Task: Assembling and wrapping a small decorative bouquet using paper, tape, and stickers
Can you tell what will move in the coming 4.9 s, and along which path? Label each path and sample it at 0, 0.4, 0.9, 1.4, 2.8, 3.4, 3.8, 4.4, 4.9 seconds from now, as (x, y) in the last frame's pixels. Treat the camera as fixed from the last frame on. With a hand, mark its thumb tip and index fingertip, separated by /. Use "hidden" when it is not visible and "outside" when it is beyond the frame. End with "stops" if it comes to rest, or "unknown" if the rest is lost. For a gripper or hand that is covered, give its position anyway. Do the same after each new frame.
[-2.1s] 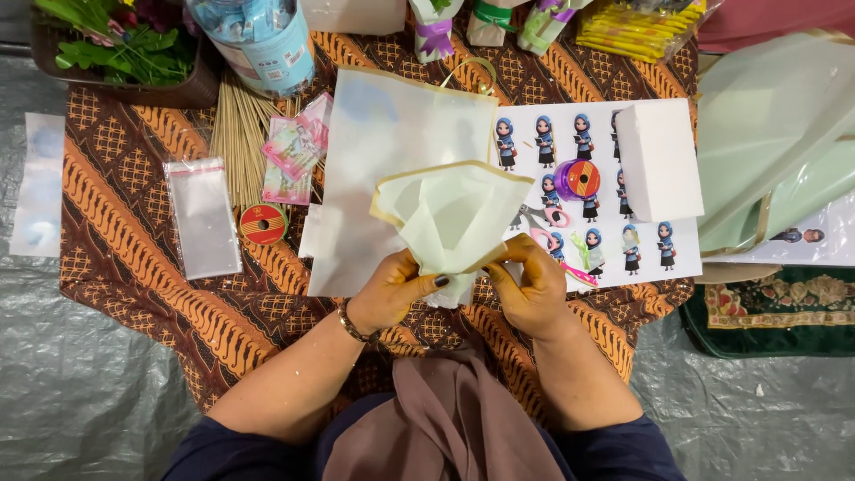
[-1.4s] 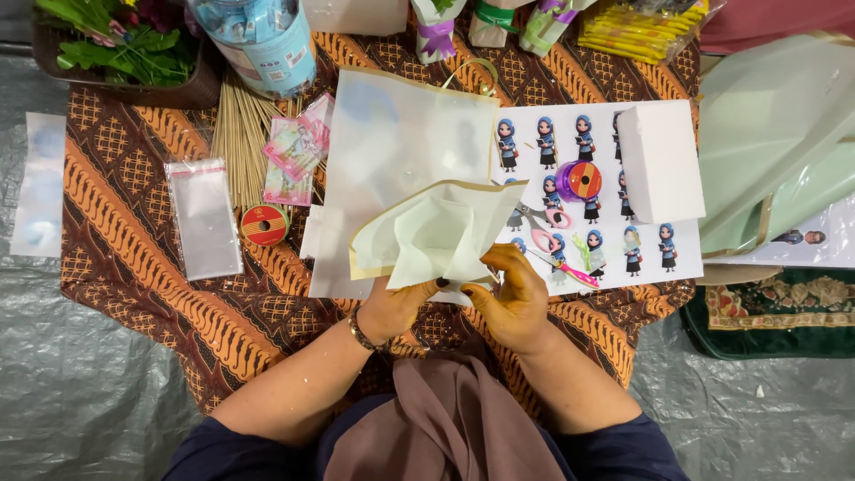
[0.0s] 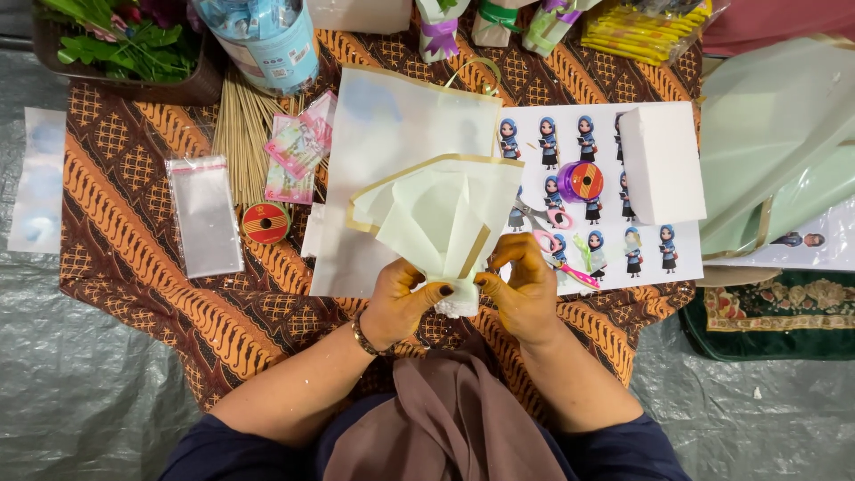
pale green gold-edged paper bouquet cone: (441, 224) (411, 232) (420, 248) (429, 236) (438, 215) (432, 218) (444, 214) (446, 221) (429, 220)
left hand: (450, 286)/(458, 267) (452, 276)/(461, 265) (461, 284)/(455, 285) (456, 289)/(459, 258) (439, 275)/(437, 285) (445, 287)/(432, 303) (441, 283)/(441, 299) (458, 278)/(453, 264) (450, 271)/(445, 254)
right hand: (478, 274)/(497, 266) (467, 278)/(474, 255) (463, 298)/(466, 269) (462, 284)/(469, 260) (458, 263)/(473, 251) (446, 271)/(468, 251) (446, 271)/(463, 246) (447, 284)/(459, 255) (446, 281)/(446, 249)

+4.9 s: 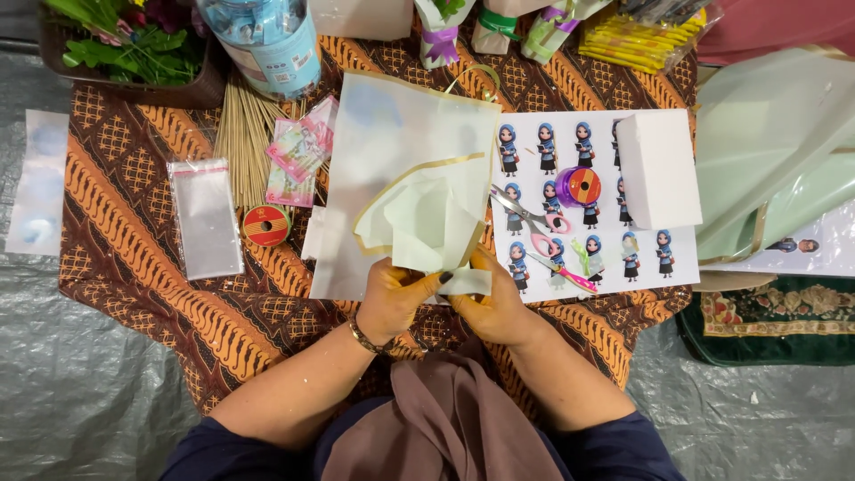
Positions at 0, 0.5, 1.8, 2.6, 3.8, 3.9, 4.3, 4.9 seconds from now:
pale green gold-edged paper bouquet cone: (430, 223) (413, 217) (424, 247) (435, 319) (512, 320) (516, 330) (525, 360) (524, 373)
translucent gold-edged wrapping sheet: (403, 160) (403, 160) (403, 160) (403, 160) (403, 160) (403, 160) (381, 212) (417, 230)
left hand: (450, 274)/(445, 256) (445, 257)/(435, 270) (439, 294)/(448, 272) (448, 299)/(458, 272) (469, 331)/(469, 294) (465, 339)/(467, 302) (470, 363)/(476, 332) (465, 380)/(477, 343)
right hand: (446, 284)/(446, 252) (466, 264)/(465, 269) (465, 263)/(466, 265) (460, 292)/(461, 276) (440, 273)/(432, 269) (422, 289)/(421, 281) (420, 287)/(415, 264) (481, 255)/(487, 247)

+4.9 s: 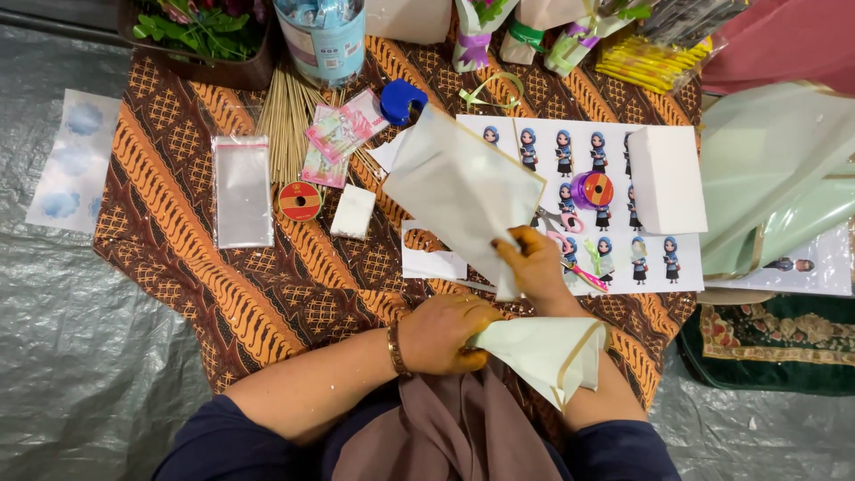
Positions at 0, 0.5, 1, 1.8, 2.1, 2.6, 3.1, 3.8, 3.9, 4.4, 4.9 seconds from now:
pale green gold-edged paper bouquet cone: (542, 351) (516, 271) (386, 175) (481, 251) (480, 250) (484, 251) (486, 248) (483, 240) (484, 244) (491, 272) (488, 274)
translucent gold-edged wrapping sheet: (464, 191) (673, 199) (735, 208) (573, 199) stops
left hand: (484, 357)/(498, 321) (478, 309)/(478, 296) (415, 227)/(405, 198) (454, 292)/(462, 265) (447, 288)/(454, 266) (445, 288)/(451, 266) (455, 292)/(460, 268) (454, 289)/(457, 265) (449, 288)/(453, 266) (451, 300)/(460, 278) (456, 290)/(457, 267)
right hand: (499, 247)/(505, 240) (778, 295)/(782, 306) (833, 343)/(847, 324) (533, 261)/(541, 215) (516, 244)/(522, 233) (532, 241)/(542, 235) (549, 241)/(562, 225) (551, 247)/(564, 220) (546, 249)/(560, 223) (558, 260)/(563, 248) (513, 287)/(517, 290)

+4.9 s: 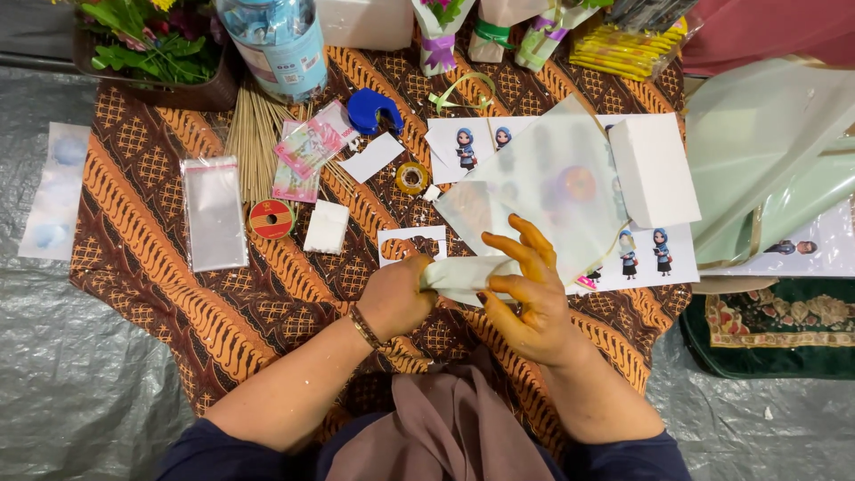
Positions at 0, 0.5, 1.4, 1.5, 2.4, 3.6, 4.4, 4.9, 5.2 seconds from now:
pale green gold-edged paper bouquet cone: (468, 278) (461, 250) (481, 296) (480, 293) (426, 222) (422, 226) (417, 239) (408, 233) (418, 233)
left hand: (436, 297)/(436, 274) (433, 302)/(442, 280) (433, 325)/(445, 307) (433, 327)/(445, 308) (443, 273)/(444, 244) (447, 276)/(445, 242) (456, 287)/(448, 244) (452, 276)/(444, 239) (450, 279)/(448, 251)
right hand: (481, 293)/(485, 296) (525, 260)/(529, 243) (514, 265)/(515, 250) (516, 265)/(518, 247) (447, 278)/(451, 258) (462, 267)/(473, 272) (441, 269)/(454, 270) (447, 269)/(444, 269) (423, 292)/(428, 281)

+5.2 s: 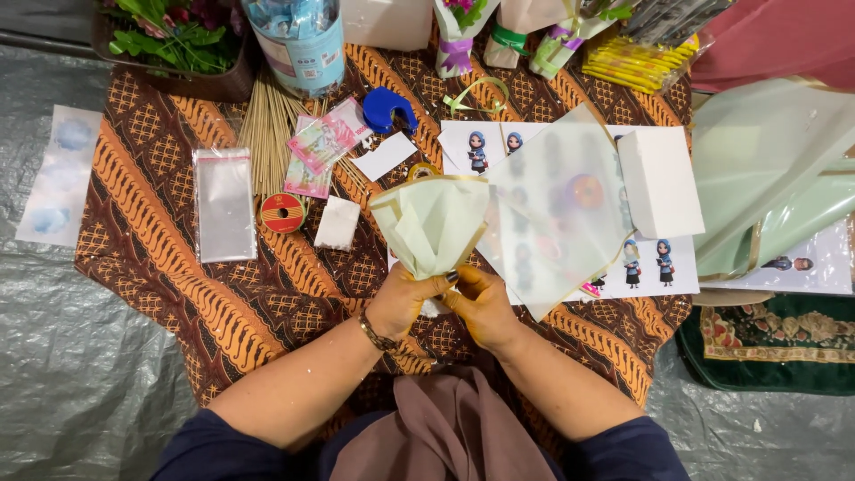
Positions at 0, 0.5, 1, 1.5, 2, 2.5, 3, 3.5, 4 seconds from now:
pale green gold-edged paper bouquet cone: (430, 230) (470, 203) (446, 205) (169, 82) (231, 96) (286, 119) (314, 118) (349, 140) (371, 156)
translucent gold-edged wrapping sheet: (552, 207) (552, 207) (552, 207) (553, 186) (558, 188) (586, 147) (552, 170) (528, 169) (522, 166)
left hand: (461, 277)/(459, 249) (451, 260)/(457, 240) (453, 258)/(456, 243) (264, 142)/(260, 111) (297, 149)/(291, 121) (328, 165)/(320, 140) (353, 163)/(349, 141) (376, 185)/(373, 174) (390, 195)/(387, 183)
right hand: (433, 289)/(437, 278) (462, 254)/(466, 250) (452, 257)/(446, 248) (479, 242)/(491, 200) (503, 227)/(505, 219) (529, 203)/(536, 184) (525, 220)/(547, 175) (471, 229)/(489, 196) (477, 221)/(474, 212)

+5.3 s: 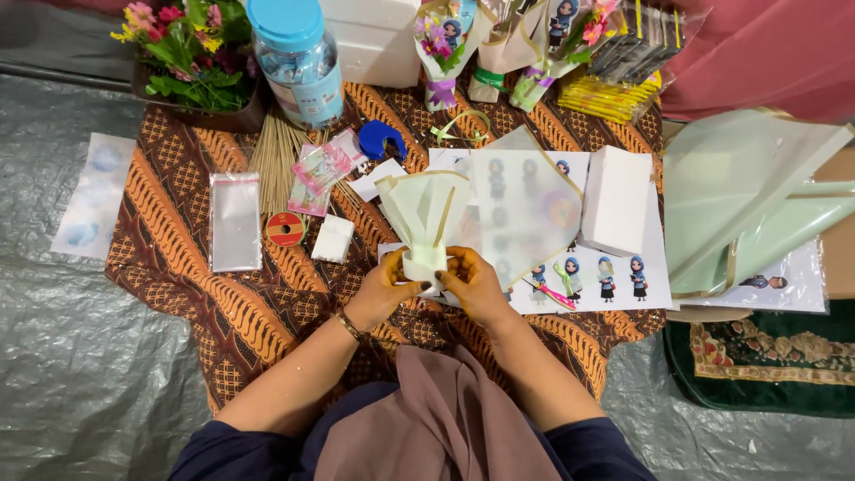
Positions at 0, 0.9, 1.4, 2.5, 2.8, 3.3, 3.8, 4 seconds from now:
pale green gold-edged paper bouquet cone: (426, 220) (438, 227) (438, 227) (402, 220) (371, 218) (407, 243) (444, 272) (452, 266)
translucent gold-edged wrapping sheet: (514, 207) (514, 207) (514, 207) (492, 214) (490, 210) (530, 195) stops
left hand: (428, 282)/(414, 250) outside unknown
right hand: (434, 275)/(440, 253) (464, 272)/(473, 245) (463, 286)/(464, 269) (546, 249)/(565, 240) (556, 235)/(570, 223) (587, 243)/(612, 228) (473, 270)/(480, 263) (481, 262)/(486, 253)

